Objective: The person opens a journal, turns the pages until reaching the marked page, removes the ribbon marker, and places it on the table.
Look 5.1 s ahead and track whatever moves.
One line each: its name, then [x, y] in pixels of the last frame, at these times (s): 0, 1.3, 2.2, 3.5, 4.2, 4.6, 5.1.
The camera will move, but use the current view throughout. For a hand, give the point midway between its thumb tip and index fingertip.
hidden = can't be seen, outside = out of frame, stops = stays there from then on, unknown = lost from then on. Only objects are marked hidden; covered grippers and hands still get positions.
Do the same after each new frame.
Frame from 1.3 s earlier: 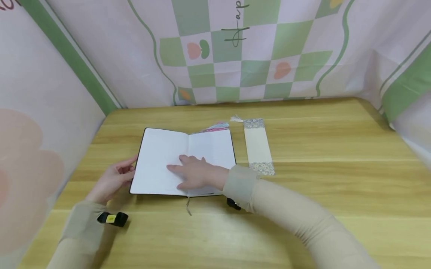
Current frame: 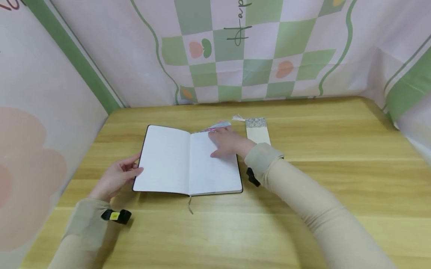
right hand: [218, 144] [223, 141] [230, 135] [184, 163] unknown

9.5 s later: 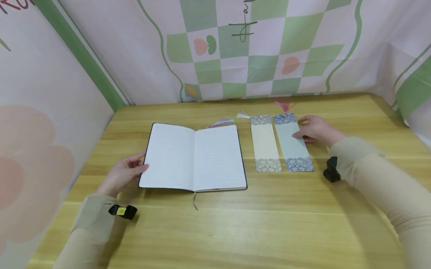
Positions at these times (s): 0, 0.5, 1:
right hand: [305, 130] [307, 116] [263, 126]

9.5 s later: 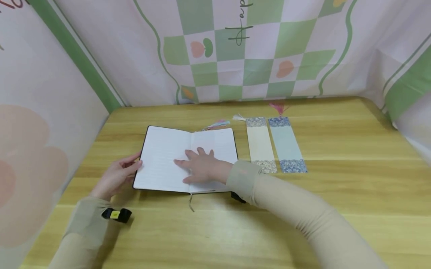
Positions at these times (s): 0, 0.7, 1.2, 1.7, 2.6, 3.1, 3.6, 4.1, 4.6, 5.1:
right hand: [187, 170] [207, 155] [220, 140] [221, 139] [226, 135] [218, 129] [199, 135] [183, 164] [183, 170] [185, 165]

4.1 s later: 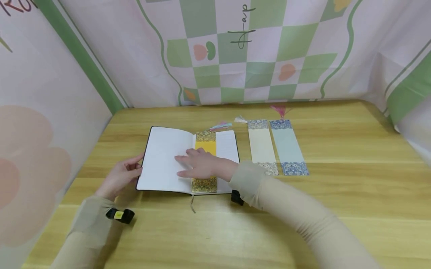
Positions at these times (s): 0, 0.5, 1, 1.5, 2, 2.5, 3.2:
yellow bookmark with patterned ends: [205, 159] [205, 159] [205, 159] [205, 160] [203, 160] [202, 160] [224, 141]
right hand: [185, 165] [185, 171] [187, 166] [225, 132] [225, 140] [218, 145] [240, 126]

